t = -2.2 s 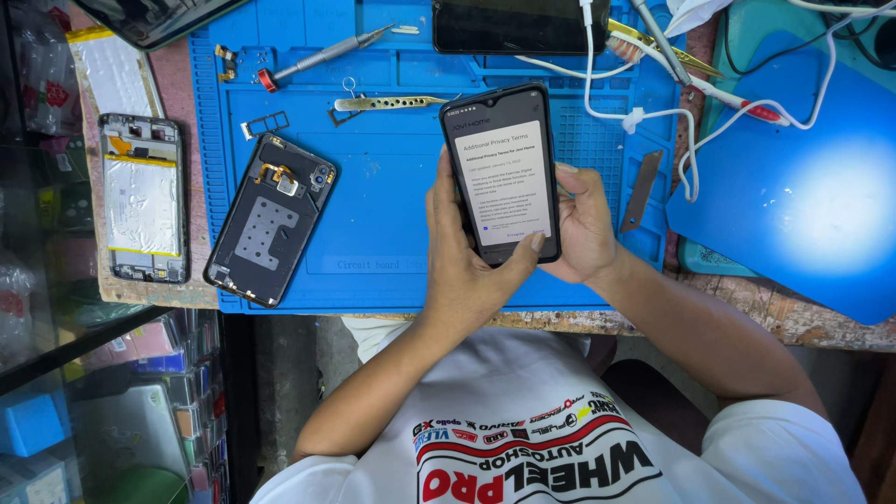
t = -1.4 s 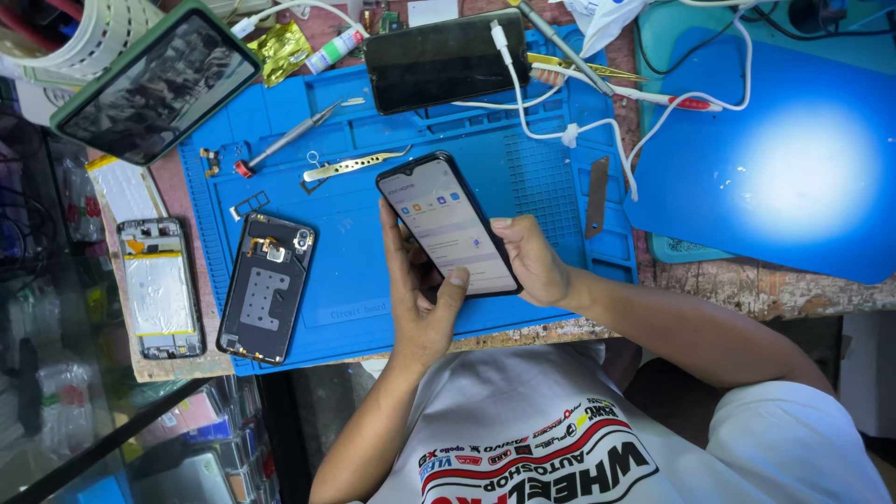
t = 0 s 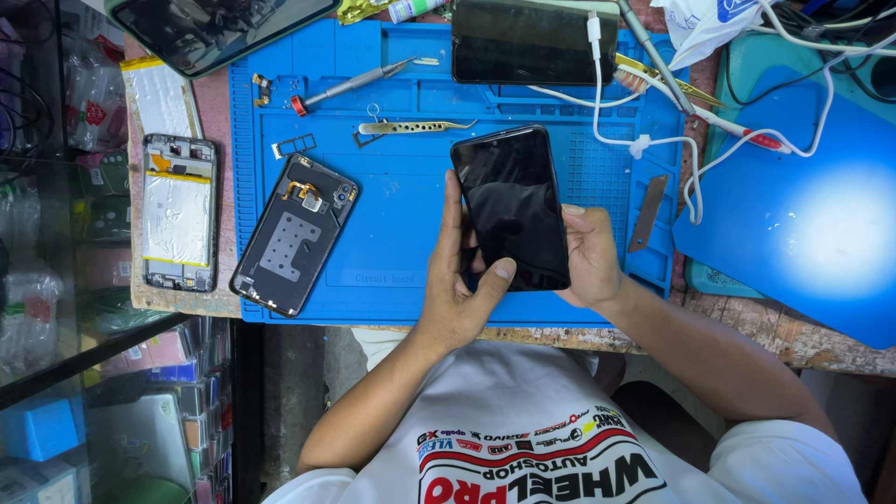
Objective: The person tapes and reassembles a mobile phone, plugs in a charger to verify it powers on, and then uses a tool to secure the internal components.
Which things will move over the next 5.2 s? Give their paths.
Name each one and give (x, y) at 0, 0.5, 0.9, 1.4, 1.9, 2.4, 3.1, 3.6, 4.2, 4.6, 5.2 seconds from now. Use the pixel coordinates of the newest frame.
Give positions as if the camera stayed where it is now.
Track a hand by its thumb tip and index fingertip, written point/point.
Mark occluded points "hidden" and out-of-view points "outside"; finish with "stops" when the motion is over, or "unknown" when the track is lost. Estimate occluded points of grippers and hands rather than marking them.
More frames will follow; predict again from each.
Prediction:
black smartphone: (510, 209) (508, 209) (508, 210) (492, 219) (517, 196) (619, 199) (580, 214) (568, 220) (562, 214) (575, 210) (558, 207)
curved metal tweezers: (413, 126) (413, 126) (413, 126) (413, 126) (413, 126) (413, 126) (413, 126) (413, 126) (412, 137) (387, 156) (387, 156)
left hand: (506, 263)/(443, 173) (506, 266)/(444, 175) (503, 266)/(442, 176) (510, 260)/(424, 184) (494, 241)/(472, 184) (490, 287)/(494, 245) (355, 142)/(343, 129) (359, 144)/(345, 135) (356, 150)/(340, 144) (340, 120)/(329, 113) (381, 109)/(374, 110)
right hand: (569, 207)/(509, 208) (567, 207)/(510, 208) (566, 209)/(510, 208) (505, 258)/(504, 210) (539, 209)/(528, 155) (604, 148)/(546, 154) (587, 135)/(532, 168) (581, 142)/(534, 173) (574, 143)/(535, 169) (589, 135)/(543, 160) (577, 138)/(539, 160)

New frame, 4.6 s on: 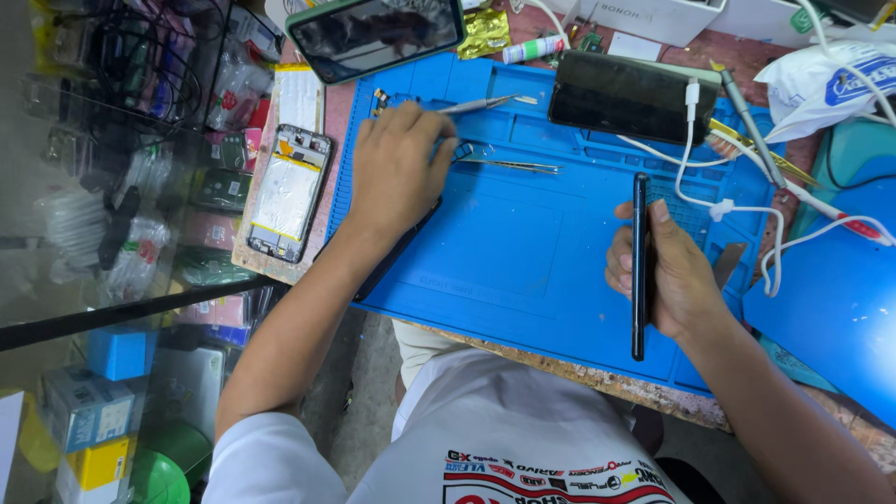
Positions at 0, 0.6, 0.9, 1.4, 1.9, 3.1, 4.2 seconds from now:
black smartphone: (641, 266) (625, 260) (624, 261) (627, 261) (625, 263) (634, 241) (611, 242)
SIM ejector pin: (466, 150) hidden hidden hidden (608, 198) (567, 171) (533, 129)
left hand: (453, 145)/(446, 138) (483, 146)/(476, 146) (483, 144)/(484, 141) (518, 149)/(511, 137) (588, 192)/(590, 178) (547, 178)/(544, 171) (568, 194)/(564, 203)
right hand: (668, 201)/(618, 216) (656, 201)/(614, 216) (652, 203)/(611, 215) (655, 203)/(613, 212) (648, 210)/(610, 217) (642, 207)/(640, 187) (605, 213)/(618, 189)

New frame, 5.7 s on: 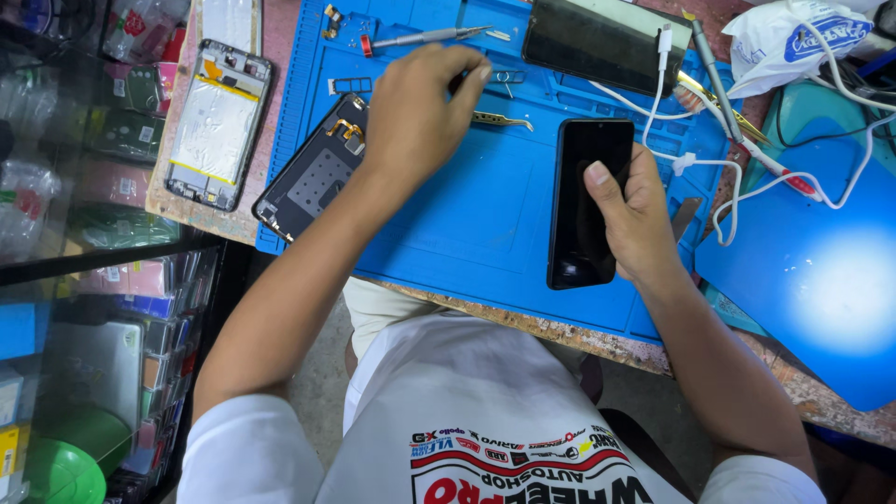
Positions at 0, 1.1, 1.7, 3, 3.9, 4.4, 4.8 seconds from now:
black smartphone: (589, 203) (487, 180) (488, 182) (536, 211) (498, 247) (484, 256) (480, 265)
left hand: (486, 70)/(480, 67) (508, 186)/(476, 136) (519, 192)/(469, 123) (565, 235)/(524, 155) (493, 297)/(501, 202) (474, 301)/(501, 209) (465, 304)/(496, 226)
right hand: (597, 166)/(597, 148) (535, 266)/(522, 229) (528, 269)/(517, 237) (597, 193)/(583, 172) (547, 241)/(533, 232) (544, 243)/(529, 228) (536, 248)/(518, 245)

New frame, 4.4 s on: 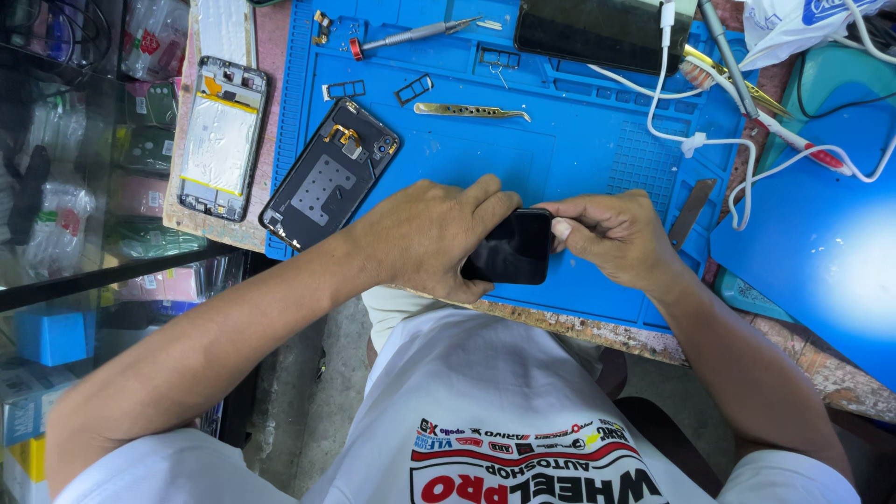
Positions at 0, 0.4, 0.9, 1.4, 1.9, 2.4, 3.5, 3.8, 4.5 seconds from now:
black smartphone: (493, 245) (490, 254) (495, 217) (489, 156) (491, 160) (524, 183) (540, 199) (517, 213) (516, 241)
left hand: (484, 293)/(507, 195) (474, 296)/(503, 214) (459, 261)/(535, 158) (523, 183)/(457, 127) (518, 190)/(458, 122) (547, 226)/(495, 130) (551, 260)/(505, 144) (504, 273)/(505, 153) (483, 281)/(529, 185)
right hand: (557, 226)/(541, 211) (549, 231)/(530, 228) (573, 237)/(549, 220) (556, 246)/(540, 219) (543, 249)/(536, 227) (564, 224)/(558, 200) (606, 181)/(590, 164) (591, 209)/(576, 199) (578, 227)/(573, 228)

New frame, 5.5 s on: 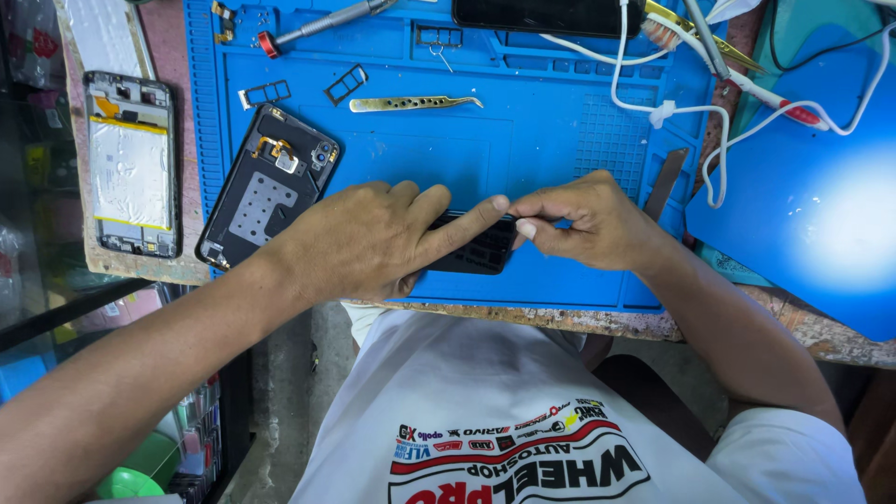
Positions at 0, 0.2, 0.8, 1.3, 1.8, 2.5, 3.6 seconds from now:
black smartphone: (455, 242) (451, 242) (442, 239) (453, 213) (488, 145) (527, 196) (467, 171)
left hand: (425, 273)/(496, 198) (436, 251)/(504, 210) (426, 236)/(510, 229) (435, 209)/(528, 207) (531, 198)/(426, 84) (536, 255)/(517, 144) (473, 156)/(496, 114)
right hand: (521, 227)/(507, 216) (519, 231)/(510, 227) (514, 235)/(505, 233) (518, 239)/(494, 215) (524, 211)/(523, 179) (594, 193)/(577, 169) (600, 100)/(591, 65)

